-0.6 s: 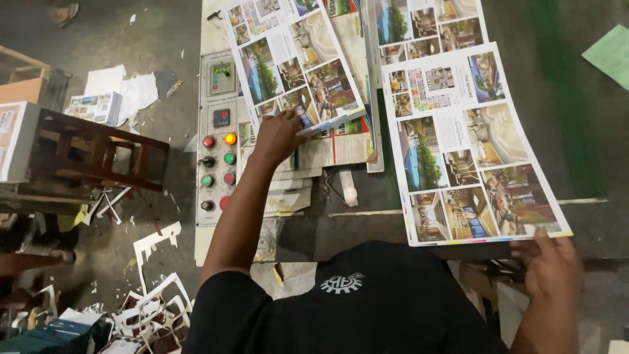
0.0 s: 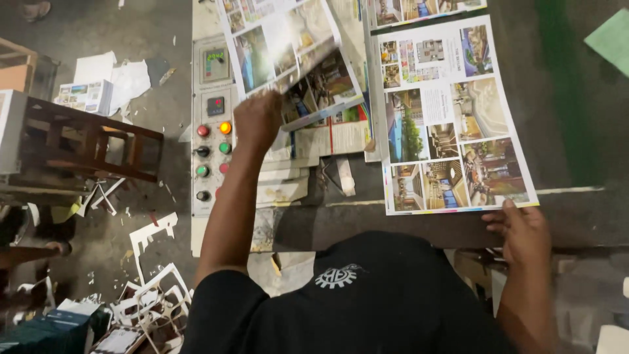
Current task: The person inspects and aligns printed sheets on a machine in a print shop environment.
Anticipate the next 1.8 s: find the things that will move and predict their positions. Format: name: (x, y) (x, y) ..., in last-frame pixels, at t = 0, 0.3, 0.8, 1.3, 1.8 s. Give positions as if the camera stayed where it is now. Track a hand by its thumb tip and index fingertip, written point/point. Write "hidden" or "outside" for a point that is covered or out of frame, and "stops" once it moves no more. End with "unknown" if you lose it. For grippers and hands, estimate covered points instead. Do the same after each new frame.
printed photo brochure sheet: (450, 116) (441, 79) (400, 14) stops
printed photo brochure sheet: (280, 41) (266, 28) (342, 90) (423, 104) (464, 136)
printed photo brochure sheet: (322, 90) (322, 90) (322, 90) (322, 90) (277, 60)
left hand: (276, 98)/(276, 104) (272, 106)/(276, 107) (369, 186)/(375, 166) (309, 132)/(299, 107) (290, 120)/(285, 125)
right hand: (508, 203)/(507, 204) (502, 157)/(496, 153) (412, 185)/(408, 169) (476, 188)/(475, 182) (510, 229)/(509, 227)

